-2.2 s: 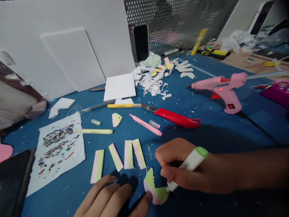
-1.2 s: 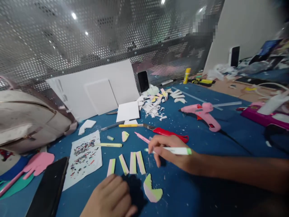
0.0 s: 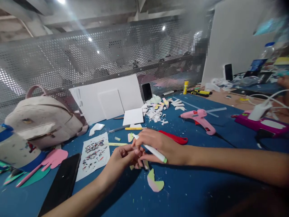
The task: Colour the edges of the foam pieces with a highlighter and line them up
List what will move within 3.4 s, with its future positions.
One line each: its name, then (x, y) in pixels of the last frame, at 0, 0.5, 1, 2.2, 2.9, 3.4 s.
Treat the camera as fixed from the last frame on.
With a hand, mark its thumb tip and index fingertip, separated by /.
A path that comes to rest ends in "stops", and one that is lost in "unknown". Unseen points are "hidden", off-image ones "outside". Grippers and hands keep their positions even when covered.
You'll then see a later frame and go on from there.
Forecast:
white and green highlighter: (151, 149) (163, 128) (160, 130) (159, 141) (154, 120) (146, 139)
clear green highlighter cap: (117, 139) (117, 139) (120, 131) (140, 148) hidden hidden
left hand: (141, 149)/(143, 158) (116, 129)/(115, 130) (121, 131)/(121, 133) (144, 150)/(136, 158) (132, 141)/(132, 139) (129, 153)/(128, 158)
right hand: (140, 157)/(141, 153) (150, 125)/(150, 132) (150, 128)/(146, 131) (147, 135)/(148, 143) (141, 127)/(140, 128) (144, 144)/(143, 138)

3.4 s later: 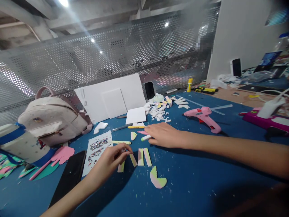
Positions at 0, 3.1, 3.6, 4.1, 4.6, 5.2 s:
white and green highlighter: (149, 137) hidden hidden (155, 140) stops
small triangular foam piece: (133, 136) (133, 136) (118, 148) (119, 150) (113, 148) (104, 149)
right hand: (146, 141)/(145, 136) (130, 140)/(128, 133) (120, 153)/(116, 139) (121, 156)/(118, 138) (112, 160)/(113, 131) (119, 175)/(115, 152)

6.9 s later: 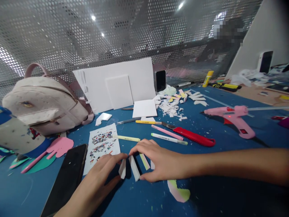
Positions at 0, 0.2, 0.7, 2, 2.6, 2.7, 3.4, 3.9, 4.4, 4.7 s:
small triangular foam piece: (122, 169) (122, 169) (121, 168) (124, 172) (128, 173) stops
pink and green foam strip: (135, 168) (135, 168) (127, 164) (134, 168) (138, 172) stops
narrow pink and green foam strip: (144, 162) (144, 162) (144, 162) (144, 162) (144, 162) (144, 162) (148, 166) (147, 164) (143, 159) (144, 171)
left hand: (116, 174)/(126, 159) (118, 173)/(126, 158) (119, 171)/(122, 158) (121, 179)/(127, 161) (123, 181)/(126, 157) (124, 181)/(126, 156) (122, 177)/(125, 157) stops
right hand: (142, 181)/(131, 158) (143, 180)/(132, 157) (131, 177)/(125, 158) (141, 181)/(131, 157) (146, 184)/(134, 155) (145, 177)/(135, 149) (150, 178)/(147, 160) (152, 179)/(143, 161) (147, 156)/(144, 159) (151, 160)/(150, 168)

